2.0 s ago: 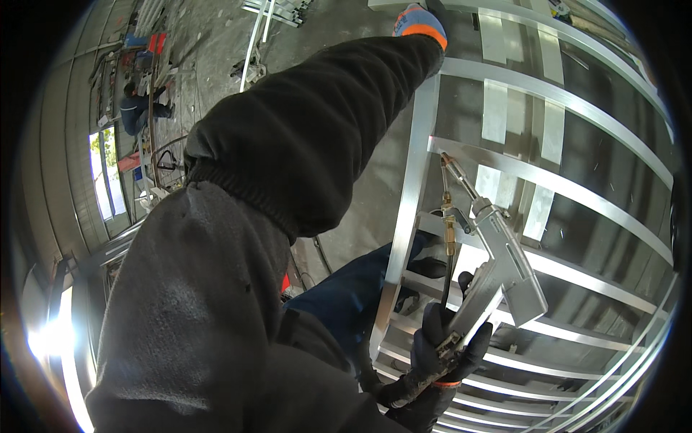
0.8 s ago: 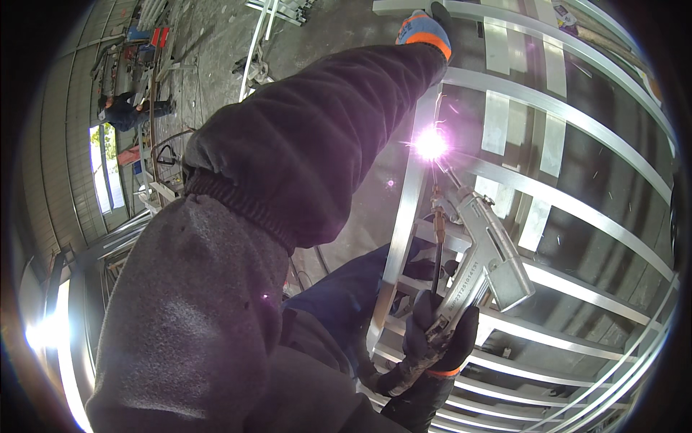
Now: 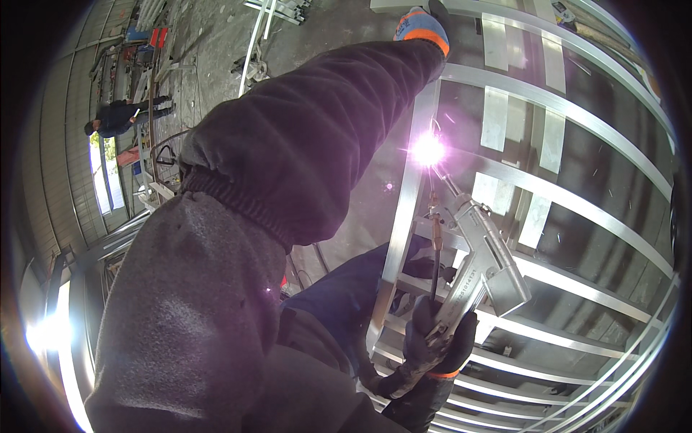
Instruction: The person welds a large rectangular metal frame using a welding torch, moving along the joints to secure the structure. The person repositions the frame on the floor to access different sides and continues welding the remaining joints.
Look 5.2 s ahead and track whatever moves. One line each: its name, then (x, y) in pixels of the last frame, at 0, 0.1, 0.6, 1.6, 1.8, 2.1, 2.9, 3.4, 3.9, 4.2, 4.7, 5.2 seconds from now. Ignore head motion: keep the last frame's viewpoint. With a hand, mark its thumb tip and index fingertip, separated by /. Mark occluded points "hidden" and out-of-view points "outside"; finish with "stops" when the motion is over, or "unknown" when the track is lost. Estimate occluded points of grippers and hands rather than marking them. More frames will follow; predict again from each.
silver handheld laser welding torch: (483, 253) (480, 258) (489, 255) (484, 247) (483, 250) (481, 254) (519, 271) (535, 192) (516, 178) (504, 189) (502, 190) (499, 208)
right hand: (476, 312)/(436, 299) (474, 317)/(426, 316) (464, 311)/(441, 297) (485, 302)/(430, 316) (486, 307)/(427, 318) (478, 308)/(429, 315) (497, 331)/(472, 296) (530, 259)/(494, 222) (518, 242)/(475, 220) (498, 258)/(461, 238) (507, 243)/(467, 224) (477, 264)/(453, 248)

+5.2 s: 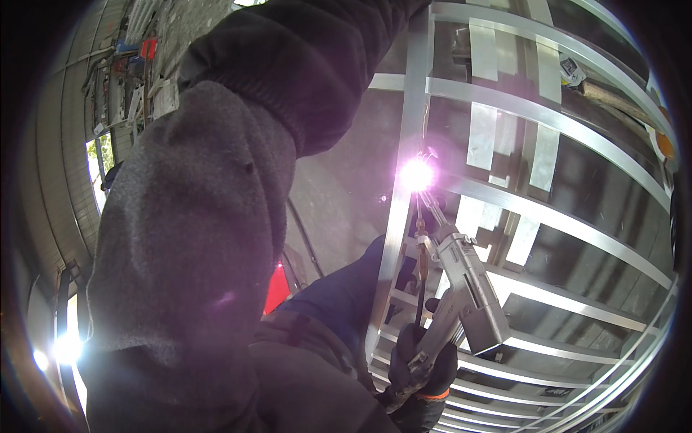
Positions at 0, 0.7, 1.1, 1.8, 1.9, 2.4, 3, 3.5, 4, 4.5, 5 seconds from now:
silver handheld laser welding torch: (464, 289) (473, 281) (472, 279) (468, 283) (468, 284) (464, 292) (506, 308) (519, 207) (509, 188) (506, 180) (503, 192)
right hand: (432, 343)/(423, 316) (468, 346)/(419, 325) (462, 338)/(424, 319) (459, 339)/(422, 323) (459, 339)/(426, 318) (442, 346)/(419, 331) (473, 355)/(456, 321) (512, 282)/(478, 244) (511, 261)/(449, 253) (522, 253)/(454, 268) (501, 264)/(464, 222)

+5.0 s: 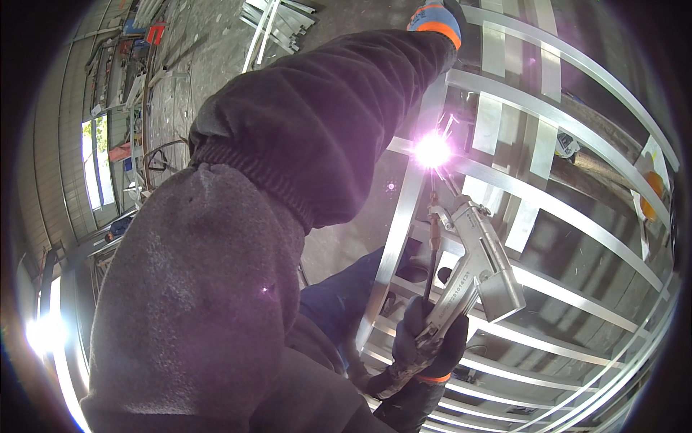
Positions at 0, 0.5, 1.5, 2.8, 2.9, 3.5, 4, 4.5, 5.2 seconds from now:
silver handheld laser welding torch: (479, 257) (473, 264) (524, 183) (505, 191) (506, 188) (509, 271) (403, 394) (267, 418) hidden
left hand: (441, 1)/(436, 13) (446, 3)/(438, 17) outside outside outside outside (427, 50)/(421, 47) (340, 246)/(341, 238) (341, 319)/(348, 316)
right hand: (467, 316)/(444, 275) (460, 320)/(434, 288) (520, 241)/(483, 211) (508, 252)/(468, 222) (510, 251)/(469, 219) (476, 327)/(427, 294) (381, 372)/(388, 370) (304, 410)/(306, 407) (210, 398)/(210, 396)

